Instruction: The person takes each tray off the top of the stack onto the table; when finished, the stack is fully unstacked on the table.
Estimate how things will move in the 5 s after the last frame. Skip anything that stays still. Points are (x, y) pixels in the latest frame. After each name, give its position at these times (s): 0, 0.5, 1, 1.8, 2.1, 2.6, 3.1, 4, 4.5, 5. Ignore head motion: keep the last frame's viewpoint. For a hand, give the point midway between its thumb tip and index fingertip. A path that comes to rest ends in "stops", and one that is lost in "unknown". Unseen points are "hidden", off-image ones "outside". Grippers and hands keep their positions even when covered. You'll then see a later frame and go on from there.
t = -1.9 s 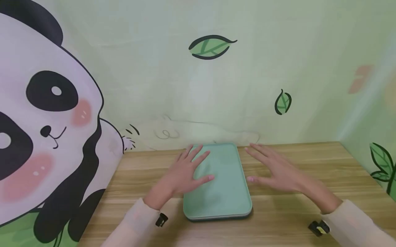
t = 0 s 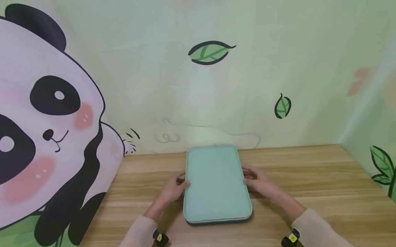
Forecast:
mint green tray: (216, 182) (216, 182) (212, 180) (209, 177) (206, 175) (191, 181) (173, 185) (149, 186) stops
left hand: (187, 172) (186, 174) (183, 169) (180, 168) (177, 167) (162, 174) (145, 178) (126, 180) stops

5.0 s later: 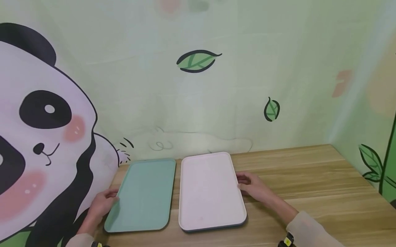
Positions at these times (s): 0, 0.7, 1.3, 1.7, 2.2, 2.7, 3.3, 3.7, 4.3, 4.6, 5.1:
white tray: (210, 189) (210, 189) (210, 189) (210, 189) (210, 189) (210, 189) (210, 189) (210, 189) (208, 189) (203, 189) (198, 190)
left hand: (122, 188) (122, 191) (121, 191) (120, 192) (122, 185) (149, 170) (179, 178) (182, 181) (178, 181) (174, 184) (170, 180)
right hand: (231, 176) (231, 176) (231, 176) (231, 175) (231, 175) (231, 176) (231, 175) (231, 176) (229, 177) (225, 178) (220, 177)

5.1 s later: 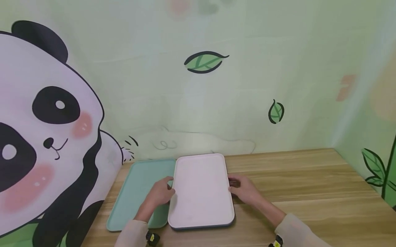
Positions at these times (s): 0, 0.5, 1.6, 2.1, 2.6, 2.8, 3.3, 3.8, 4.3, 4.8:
white tray: (201, 189) (201, 189) (201, 186) (200, 186) (202, 183) (205, 179) (229, 176) (256, 176) (266, 178) (262, 181)
right hand: (223, 177) (222, 177) (221, 170) (221, 170) (221, 169) (225, 165) (248, 160) (273, 160) (281, 162) (276, 165)

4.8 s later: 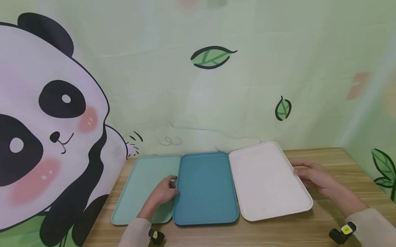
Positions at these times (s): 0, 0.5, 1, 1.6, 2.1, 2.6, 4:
right hand: (282, 164) (281, 168) (280, 170) (278, 166) (248, 166) (234, 175) (229, 174)

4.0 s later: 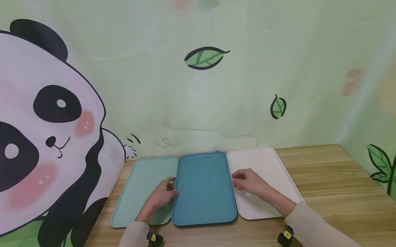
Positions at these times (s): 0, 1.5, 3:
teal tray: (204, 187) (203, 187) (219, 178)
right hand: (226, 174) (225, 174) (239, 165)

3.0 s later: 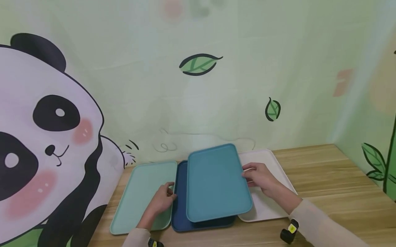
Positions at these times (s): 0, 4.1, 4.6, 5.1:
teal tray: (217, 181) hidden (321, 178) hidden

